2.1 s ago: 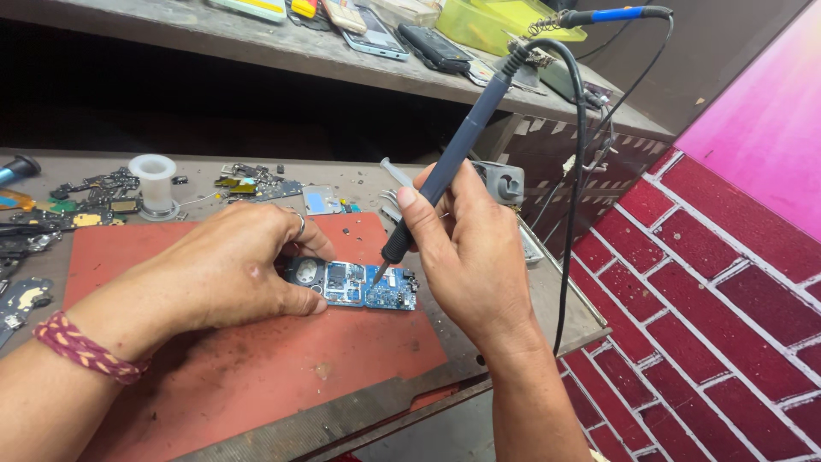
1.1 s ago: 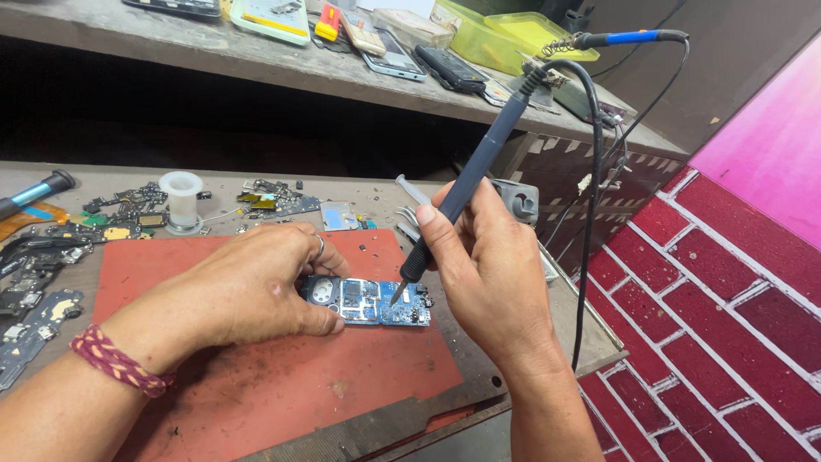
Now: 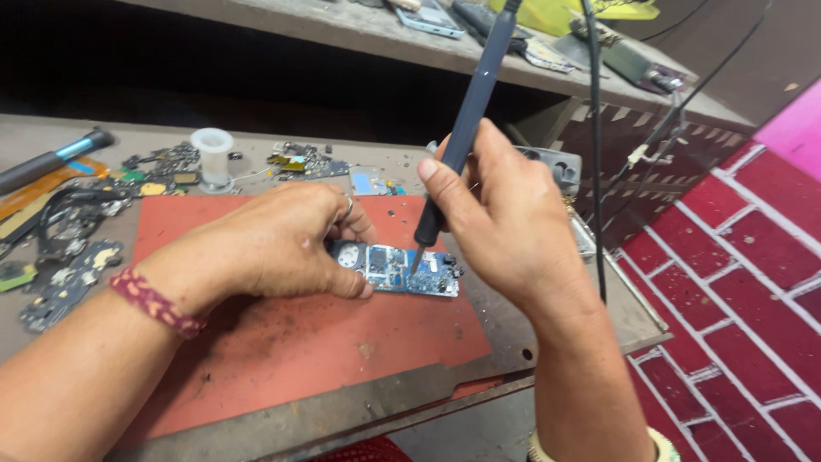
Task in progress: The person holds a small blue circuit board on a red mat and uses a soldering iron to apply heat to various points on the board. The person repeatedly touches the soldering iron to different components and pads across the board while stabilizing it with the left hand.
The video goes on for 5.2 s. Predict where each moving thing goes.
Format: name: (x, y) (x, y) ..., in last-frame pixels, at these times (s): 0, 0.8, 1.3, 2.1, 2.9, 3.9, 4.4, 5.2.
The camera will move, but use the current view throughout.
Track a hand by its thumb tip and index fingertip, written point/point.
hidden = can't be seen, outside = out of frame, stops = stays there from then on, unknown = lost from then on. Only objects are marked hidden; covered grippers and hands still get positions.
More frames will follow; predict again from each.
dark blue-gray soldering iron: (467, 123) (437, 147) (420, 138) (441, 121) (442, 107) (437, 115) (503, 162) (567, 236)
small blue circuit board: (391, 268) (364, 284) (362, 280) (366, 280) (366, 280) (361, 282) (368, 297) (378, 316)
left hand: (366, 295)/(368, 252) (353, 320)/(336, 274) (348, 316)/(329, 266) (349, 318)/(330, 272) (348, 320)/(327, 274) (343, 318)/(323, 273) (350, 334)/(331, 290) (360, 355)/(344, 306)
right hand: (425, 159)/(446, 159) (406, 170)/(421, 175) (393, 165)/(412, 174) (413, 173)/(423, 177) (406, 170)/(419, 172) (399, 183)/(417, 178) (448, 214)/(456, 215) (491, 278)/(495, 261)

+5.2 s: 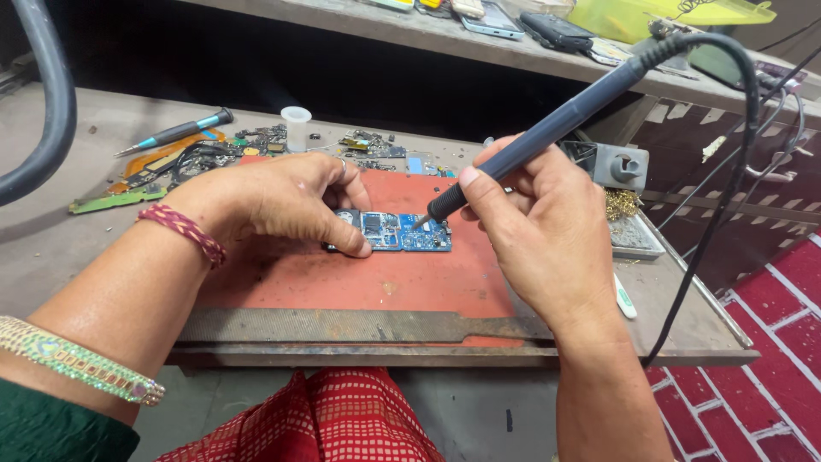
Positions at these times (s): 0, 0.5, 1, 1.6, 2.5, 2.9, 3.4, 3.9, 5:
dark blue-gray soldering iron: (539, 136) (526, 136) (529, 122) (533, 131) (526, 132) (520, 141) (526, 146) (508, 139) (523, 150)
left hand: (367, 257)/(363, 223) (368, 252)/(363, 222) (372, 251)/(367, 220) (373, 250)/(369, 220) (389, 247)/(375, 223) (381, 258)/(368, 216) (385, 261)/(365, 226) (382, 257)/(361, 228) (376, 259)/(362, 227)
right hand: (467, 172)/(477, 164) (470, 167)/(478, 164) (473, 158)/(475, 160) (477, 158)/(482, 161) (466, 161)/(472, 162) (452, 175)/(460, 172) (465, 174)/(469, 173) (453, 163)/(459, 165) (470, 174)/(475, 170)

